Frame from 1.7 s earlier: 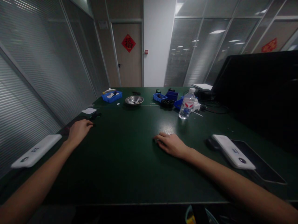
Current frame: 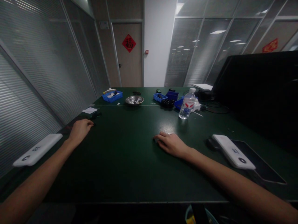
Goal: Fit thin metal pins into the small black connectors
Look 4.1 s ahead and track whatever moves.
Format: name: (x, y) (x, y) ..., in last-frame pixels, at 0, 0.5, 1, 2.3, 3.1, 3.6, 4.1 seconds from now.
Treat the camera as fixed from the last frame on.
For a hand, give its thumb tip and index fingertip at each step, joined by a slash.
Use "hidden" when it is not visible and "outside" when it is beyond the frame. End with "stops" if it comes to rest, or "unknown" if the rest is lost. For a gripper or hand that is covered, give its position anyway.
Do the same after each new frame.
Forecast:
small black connector: hidden (94, 123) (92, 125) (141, 144) (142, 147) stops
left hand: (93, 126)/(95, 125) (93, 125)/(96, 124) (93, 126)/(94, 125) (144, 146)/(146, 144) (145, 151)/(148, 147) (146, 150)/(150, 148) (147, 148)/(149, 146)
right hand: (159, 143)/(154, 138) (159, 143)/(154, 138) (159, 143)/(154, 139) (156, 148)/(154, 146) stops

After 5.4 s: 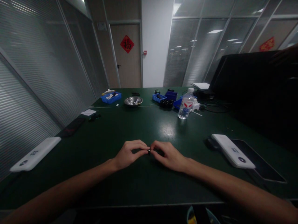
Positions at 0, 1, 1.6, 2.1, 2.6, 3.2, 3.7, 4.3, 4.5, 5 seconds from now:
small black connector: (144, 151) (144, 149) (144, 149) (140, 146) (140, 146) (145, 150) (134, 141) hidden hidden hidden
thin metal pins: (150, 150) hidden hidden (152, 145) (151, 145) (155, 144) (157, 143) hidden hidden hidden
left hand: (148, 153)/(151, 151) (147, 151)/(152, 146) (147, 151)/(153, 148) (145, 148)/(149, 143) (145, 148)/(148, 144) (149, 153)/(151, 150) (136, 143)/(139, 139) (96, 129)/(98, 127) stops
right hand: (153, 154)/(151, 152) (153, 149)/(152, 147) (152, 148)/(150, 149) (155, 147)/(152, 144) (156, 148)/(151, 143) (159, 144)/(160, 142) stops

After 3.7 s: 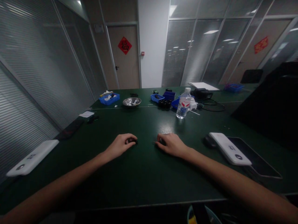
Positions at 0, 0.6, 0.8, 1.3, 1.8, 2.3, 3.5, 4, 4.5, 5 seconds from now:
left hand: (134, 143)/(137, 139) (94, 131)/(96, 129) stops

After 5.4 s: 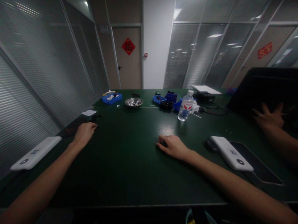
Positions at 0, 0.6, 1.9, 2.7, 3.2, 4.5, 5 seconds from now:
small black connector: hidden hidden (99, 126) (144, 149) (143, 149) (145, 151) (145, 152)
left hand: (96, 128)/(99, 127) (97, 128)/(100, 127) (98, 128)/(101, 126) (143, 149)/(146, 149) (145, 151)/(146, 151) (143, 153)/(149, 151) (145, 154)/(150, 151)
right hand: (158, 145)/(160, 144) (158, 145)/(160, 144) (158, 145)/(160, 144) (155, 151)/(156, 149) (154, 152)/(155, 150) (153, 153)/(152, 153) (152, 153)/(151, 154)

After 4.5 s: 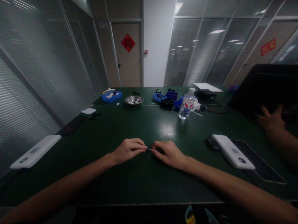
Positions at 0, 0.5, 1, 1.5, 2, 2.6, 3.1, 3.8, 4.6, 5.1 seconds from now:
left hand: (144, 152)/(149, 149) (145, 153)/(151, 150) (146, 153)/(153, 147) (144, 155)/(148, 152) (145, 152)/(150, 149) (96, 127)/(97, 124) (95, 125)/(96, 125) (95, 126)/(96, 125) (94, 126)/(96, 126) (94, 127)/(96, 127)
right hand: (153, 152)/(153, 152) (153, 152)/(152, 152) (154, 149)/(152, 148) (157, 145)/(156, 145) stops

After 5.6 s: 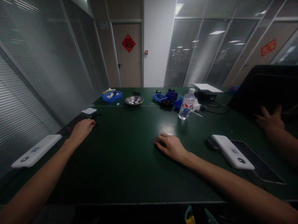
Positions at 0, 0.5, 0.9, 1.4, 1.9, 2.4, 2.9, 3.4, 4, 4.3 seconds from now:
small black connector: hidden (95, 124) (121, 134) (148, 149) (147, 149) (144, 143) (144, 144) (146, 145) (147, 147) (149, 150)
left hand: (95, 126)/(96, 125) (95, 126)/(96, 125) (122, 135)/(122, 135) (151, 153)/(153, 150) (151, 153)/(152, 149) (148, 147)/(150, 144) (149, 148)/(151, 145) (149, 149)/(151, 146) (149, 150)/(153, 145) (150, 152)/(155, 148)
right hand: (157, 144)/(157, 144) (158, 144)/(157, 144) (158, 144)/(157, 144) (157, 144)/(157, 144) (157, 144)/(159, 144) (156, 147)/(158, 145) (156, 147)/(157, 146) (156, 148)/(156, 146) (155, 149)/(155, 148) (155, 150)/(154, 149)

